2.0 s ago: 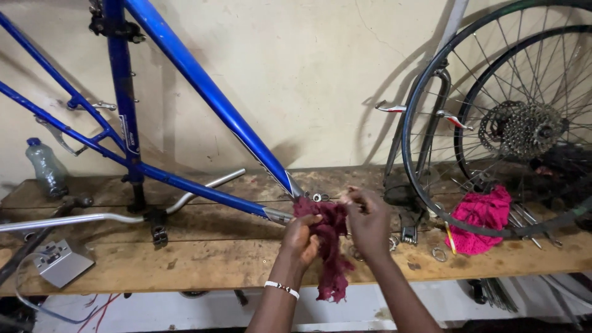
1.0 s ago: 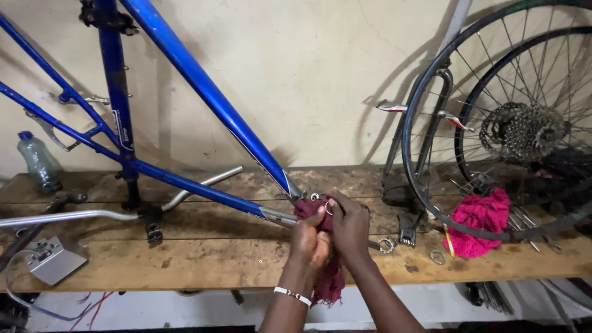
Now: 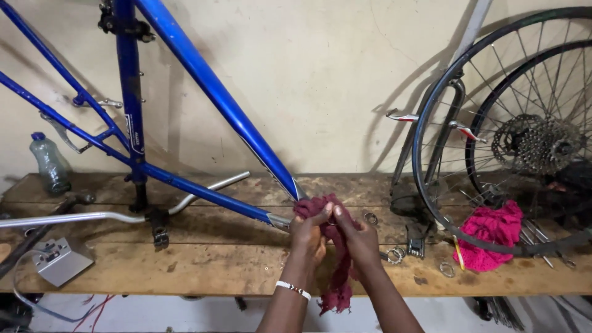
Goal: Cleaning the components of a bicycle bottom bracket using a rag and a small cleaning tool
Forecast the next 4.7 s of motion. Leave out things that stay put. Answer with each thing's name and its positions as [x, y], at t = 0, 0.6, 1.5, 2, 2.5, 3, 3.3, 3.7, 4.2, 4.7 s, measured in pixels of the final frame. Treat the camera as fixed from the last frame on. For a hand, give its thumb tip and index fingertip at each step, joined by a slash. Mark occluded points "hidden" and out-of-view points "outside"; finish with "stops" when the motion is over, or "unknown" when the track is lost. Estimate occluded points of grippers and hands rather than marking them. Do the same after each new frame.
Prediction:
left hand: [336, 206]/[326, 203] [334, 211]/[323, 208] [326, 204]/[313, 198] [331, 204]/[328, 201] [333, 200]/[331, 205] [330, 207]/[323, 199] [327, 204]/[322, 202] [322, 206]/[315, 200] [330, 212]/[318, 204] [325, 209]/[321, 212]
right hand: [335, 207]/[335, 213] [338, 211]/[341, 217] [326, 222]/[329, 221] [346, 211]/[346, 205] [330, 221]/[338, 208] [333, 222]/[342, 207] [337, 222]/[343, 212] [356, 220]/[348, 218] [343, 230]/[337, 231] [335, 219]/[334, 230]

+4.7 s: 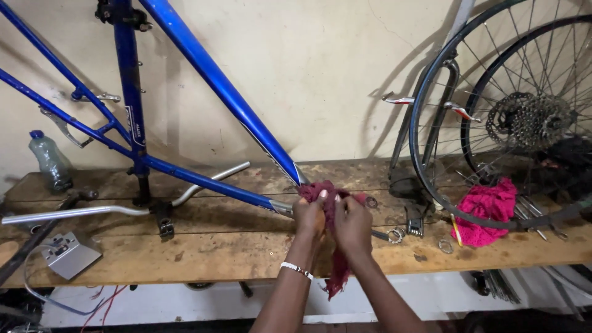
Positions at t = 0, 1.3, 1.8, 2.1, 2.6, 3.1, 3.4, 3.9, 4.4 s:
maroon rag: [333, 226] [332, 210] [341, 232] [337, 230] [336, 229] [340, 230] [338, 233] [340, 238] [342, 239]
left hand: [326, 192]/[322, 196] [329, 199]/[326, 195] [334, 201]/[330, 198] [338, 204]/[333, 199] [332, 198]/[323, 191] [326, 193]/[335, 202] [342, 205]/[335, 201] [343, 205]/[336, 205] [346, 204]/[336, 206]
right hand: [337, 199]/[336, 210] [331, 205]/[332, 223] [347, 202]/[342, 214] [347, 200]/[348, 213] [346, 201]/[345, 202] [358, 201]/[356, 216] [344, 202]/[339, 213] [356, 198]/[355, 209] [354, 195]/[355, 208]

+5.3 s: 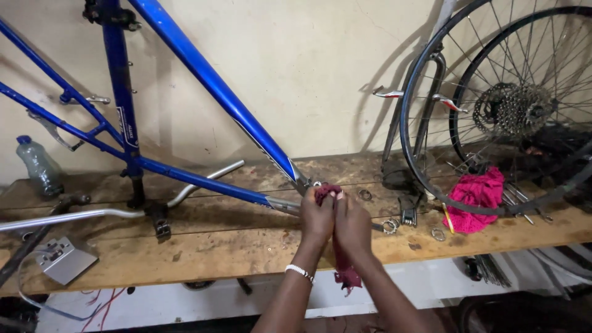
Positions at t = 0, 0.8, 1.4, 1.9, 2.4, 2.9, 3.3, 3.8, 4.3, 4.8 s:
maroon rag: [339, 242] [337, 227] [336, 231] [329, 233] [320, 242] [329, 242] [340, 229] [331, 233] [329, 237] [325, 236]
thin metal ring: hidden hidden [339, 204] [331, 204] [360, 235] stops
left hand: [332, 192]/[329, 189] [328, 201]/[326, 196] [331, 201]/[332, 198] [326, 194]/[326, 197] [311, 201]/[315, 205] [324, 209]/[329, 213] [335, 210]/[331, 211] [273, 110]/[253, 120] [268, 118]/[264, 122] [265, 120]/[255, 119]
right hand: [340, 194]/[336, 210] [339, 202]/[340, 184] [343, 202]/[354, 199] [335, 203]/[338, 200] [366, 231]/[370, 227] [346, 212]/[346, 211] [360, 200]/[361, 200] [330, 191]/[326, 185] [333, 196]/[333, 195] [327, 195]/[340, 197]

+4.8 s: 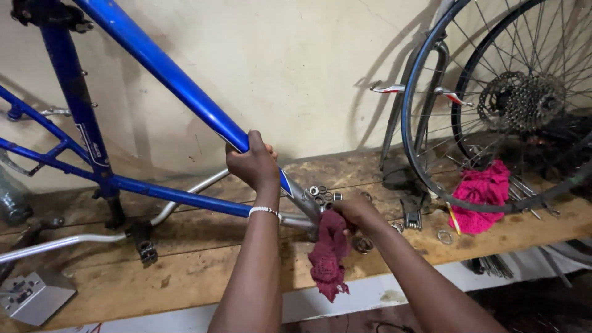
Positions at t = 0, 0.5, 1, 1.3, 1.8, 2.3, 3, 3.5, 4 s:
maroon rag: [328, 253] [335, 255] [329, 260] [326, 254] [328, 253] [330, 253] [324, 260] [331, 262] [334, 267]
left hand: [255, 136]/[242, 133] [254, 134]/[241, 133] [252, 135]/[241, 133] [252, 134]/[244, 135] [251, 136]/[253, 141] [252, 136]/[247, 137] [253, 135]/[242, 136] [254, 134]/[248, 136] [254, 131]/[250, 140]
right hand: [328, 208]/[342, 208] [343, 208]/[337, 202] [340, 216]/[341, 213] [329, 211]/[337, 220] [345, 219]/[345, 220] [341, 212]/[350, 207] [334, 211]/[329, 205] [339, 213]/[334, 204] [347, 240]/[338, 215]

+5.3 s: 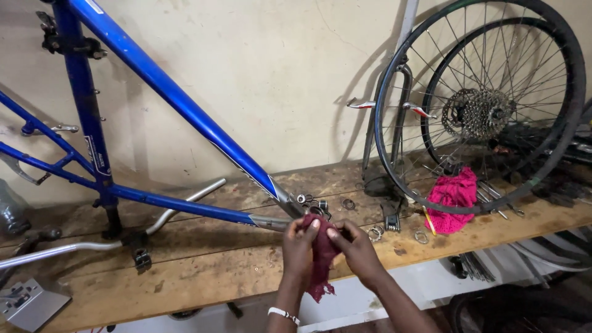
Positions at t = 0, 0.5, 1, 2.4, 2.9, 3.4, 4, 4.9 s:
maroon rag: [321, 253] [322, 267] [318, 261] [319, 253] [318, 250] [320, 254] [319, 251] [314, 259]
left hand: [318, 222]/[314, 219] [310, 221]/[323, 230] [254, 143]/[237, 155] [253, 151]/[252, 157] stops
right hand: [328, 231]/[330, 234] [321, 234]/[319, 228] [316, 209]/[314, 209] [323, 213]/[329, 214] [323, 218]/[321, 212] [317, 217]/[318, 215] [322, 216]/[321, 212] [309, 214]/[313, 216]

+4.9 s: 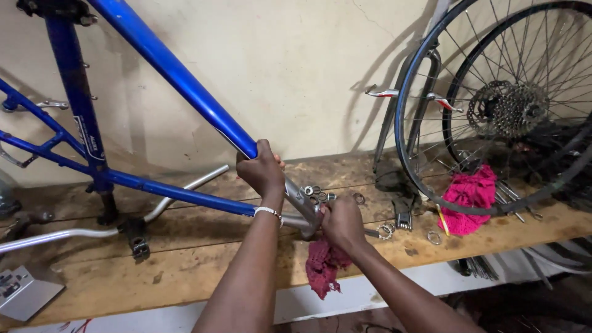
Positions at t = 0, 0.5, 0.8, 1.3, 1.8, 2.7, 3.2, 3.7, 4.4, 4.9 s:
maroon rag: [325, 262] [328, 252] [327, 250] [322, 250] [321, 253] [330, 257] [328, 264] [322, 261] [322, 259] [322, 255]
right hand: [321, 213]/[325, 215] [328, 209]/[326, 206] [327, 206]/[323, 203] [325, 202]/[334, 206] [326, 213]/[326, 214] [346, 227]/[333, 211] [334, 220]/[335, 211] [322, 214]/[325, 216] [324, 200]/[325, 215] [321, 210]/[323, 213]

